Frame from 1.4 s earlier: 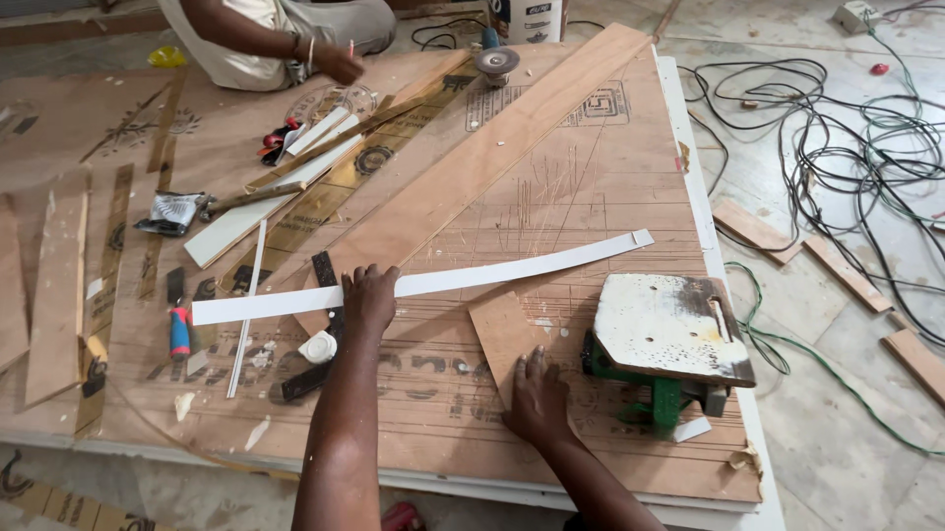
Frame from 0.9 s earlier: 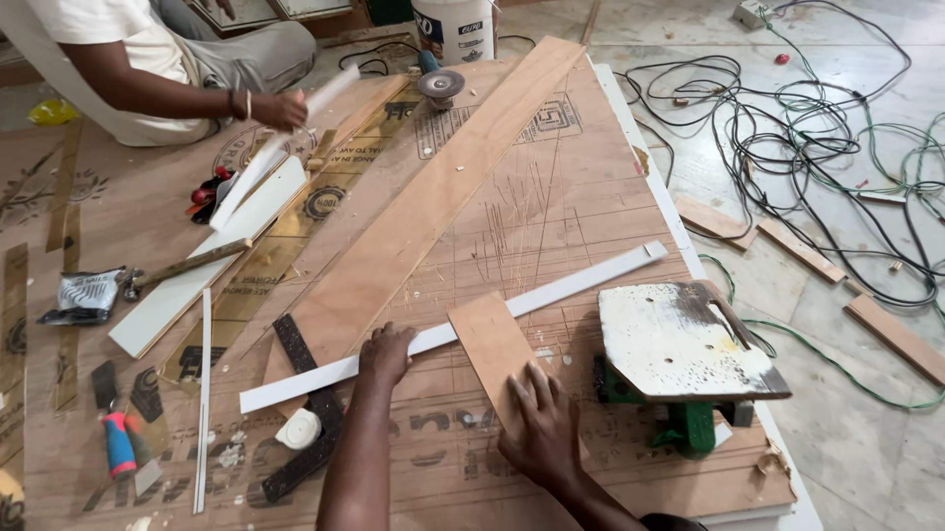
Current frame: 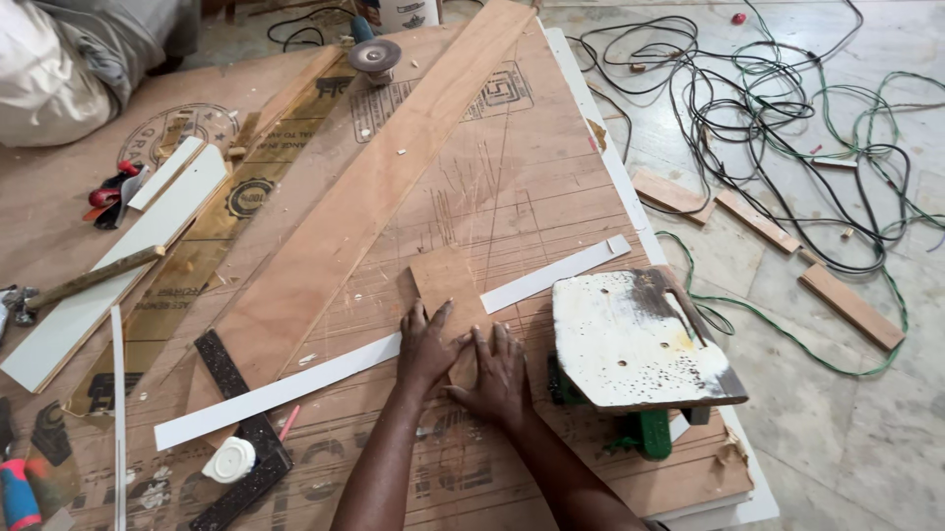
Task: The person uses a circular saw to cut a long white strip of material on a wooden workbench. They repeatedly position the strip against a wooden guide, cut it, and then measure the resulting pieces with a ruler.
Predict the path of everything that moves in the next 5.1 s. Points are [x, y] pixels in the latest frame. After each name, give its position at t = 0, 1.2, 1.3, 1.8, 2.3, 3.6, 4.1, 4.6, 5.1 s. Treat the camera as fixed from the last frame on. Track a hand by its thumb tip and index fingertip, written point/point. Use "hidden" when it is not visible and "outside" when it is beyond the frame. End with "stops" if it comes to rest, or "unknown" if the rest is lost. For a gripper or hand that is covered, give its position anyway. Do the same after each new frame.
short plywood guide block: [453, 313] [456, 318] [456, 318] [451, 317] [463, 333] [455, 337] stops
green circular saw: [641, 358] [641, 358] [641, 358] [641, 358] [641, 358] [603, 322] [550, 328] [542, 325] [535, 316]
left hand: [470, 339]/[448, 301] [478, 371]/[463, 302] [478, 372]/[464, 302] [475, 371]/[461, 299] [481, 378]/[463, 300] [474, 388]/[456, 306] stops
right hand: [450, 391]/[480, 326] [455, 392]/[493, 326] [456, 392]/[494, 326] [454, 399]/[488, 326] [709, 427]/[683, 441] [611, 346]/[616, 329] [562, 354]/[563, 334] [545, 335]/[547, 331] [542, 327]/[540, 319]

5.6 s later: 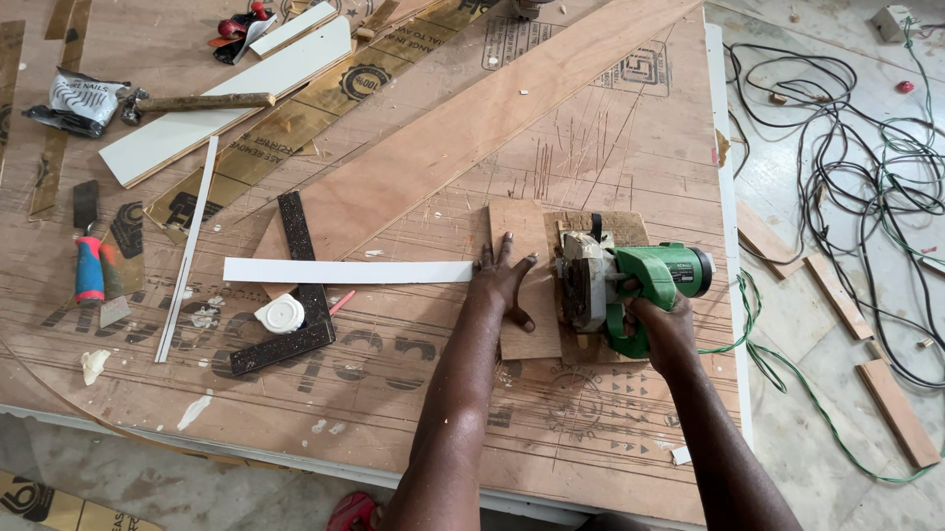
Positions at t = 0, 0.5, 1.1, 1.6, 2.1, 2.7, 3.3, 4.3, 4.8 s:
right hand: [628, 302]/[628, 290] [631, 301]/[630, 289] [630, 301]/[627, 288] [630, 284]/[628, 273] [625, 280]/[625, 269] [619, 301]/[622, 298] stops

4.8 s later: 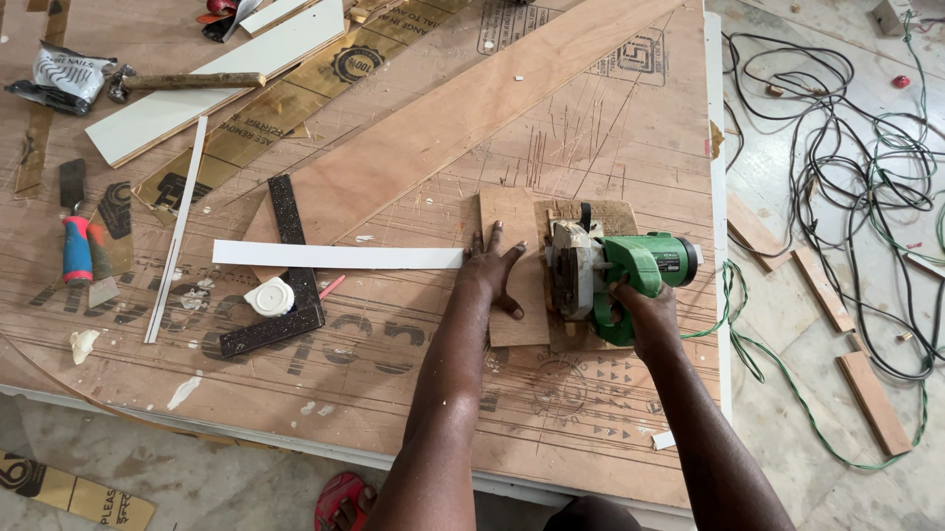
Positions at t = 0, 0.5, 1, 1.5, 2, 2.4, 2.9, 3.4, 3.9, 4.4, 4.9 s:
green circular saw: [613, 273] [614, 270] [614, 268] [614, 264] [615, 263] [612, 260] [611, 257] [610, 248] [665, 211] [696, 313] [711, 329]
right hand: [614, 289]/[617, 285] [614, 284]/[617, 281] [615, 281]/[617, 278] [614, 277]/[617, 274] [614, 274]/[616, 272] [611, 270]/[614, 268] [610, 264]/[613, 264] [611, 251]/[614, 250] [736, 204]/[720, 207] [713, 379]/[711, 365] [700, 375]/[690, 366]

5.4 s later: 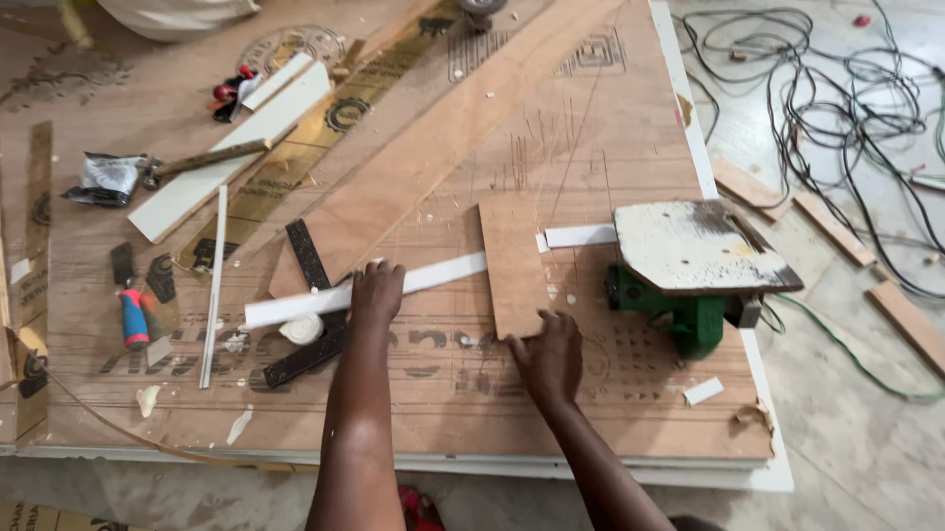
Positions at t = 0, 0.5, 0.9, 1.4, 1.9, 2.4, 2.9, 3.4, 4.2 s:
long white laminate strip: [399, 283] [299, 290] [329, 314] [326, 98] [284, 99] stops
short plywood guide block: [517, 268] [541, 288] [539, 276] [540, 278] [537, 275] [535, 269] [539, 271] [534, 271] [541, 307]
narrow white strip with gold backing: [216, 286] [216, 286] [216, 286] [216, 286] [216, 286] [216, 286] [214, 269] [217, 265] [481, 242]
left hand: [397, 285]/[398, 275] [308, 302]/[290, 280] [338, 323]/[316, 300] [269, 121]/[220, 80] [272, 349]/[264, 346] [310, 375]/[286, 351] [229, 358]/[206, 354] [211, 348]/[205, 349] [403, 309]/[410, 299]
right hand: [508, 339]/[542, 315] [524, 350]/[549, 319] [526, 342]/[546, 305] [527, 346]/[548, 308] [521, 340]/[543, 305] [524, 335]/[548, 301] [529, 336]/[549, 302] [524, 336]/[544, 303] [541, 376]/[557, 338]

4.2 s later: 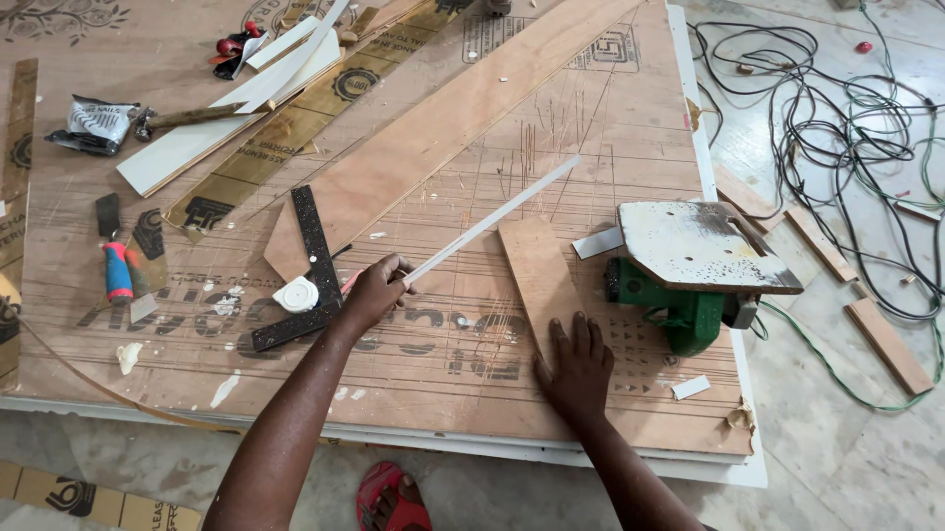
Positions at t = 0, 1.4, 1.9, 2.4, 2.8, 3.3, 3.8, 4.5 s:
short plywood guide block: [543, 291] [514, 324] [517, 308] [394, 308] [389, 308] [387, 308] [435, 280] [510, 275]
narrow white strip with gold backing: [490, 221] [458, 257] [460, 265] [498, 244] [544, 219] [537, 238] stops
left hand: [407, 280]/[415, 271] [517, 376]/[519, 332] [553, 369]/[548, 320] [430, 347]/[421, 304] [427, 325]/[427, 295] [422, 314]/[398, 268] [463, 278]/[420, 235] [458, 264]/[465, 259]
right hand: [538, 358]/[557, 322] [554, 307]/[563, 288] [547, 308]/[565, 282] [542, 248]/[541, 235] [580, 204]/[573, 200] [541, 301]/[546, 272] [486, 347]/[507, 302] [498, 344]/[526, 299]

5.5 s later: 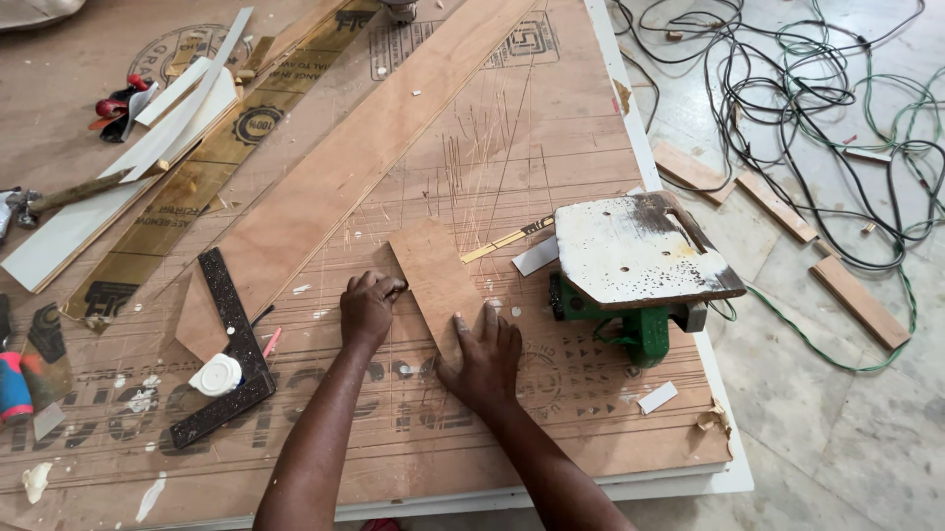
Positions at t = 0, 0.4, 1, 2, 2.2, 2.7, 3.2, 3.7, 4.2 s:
green circular saw: [638, 274] [638, 274] [638, 274] [638, 274] [636, 284] [615, 250] [540, 266] [512, 277] [504, 273]
left hand: [396, 294]/[400, 286] [420, 303]/[402, 271] [447, 327]/[427, 271] [467, 353]/[448, 266] [466, 355]/[447, 267] [468, 355]/[446, 268] [464, 351]/[439, 266] stops
right hand: [437, 363]/[459, 319] [439, 365]/[462, 320] [438, 370]/[466, 320] [681, 370]/[631, 365] [648, 344]/[631, 333] [679, 294]/[674, 284] [564, 280]/[565, 255] [547, 295]/[542, 276] [539, 292]/[533, 273]

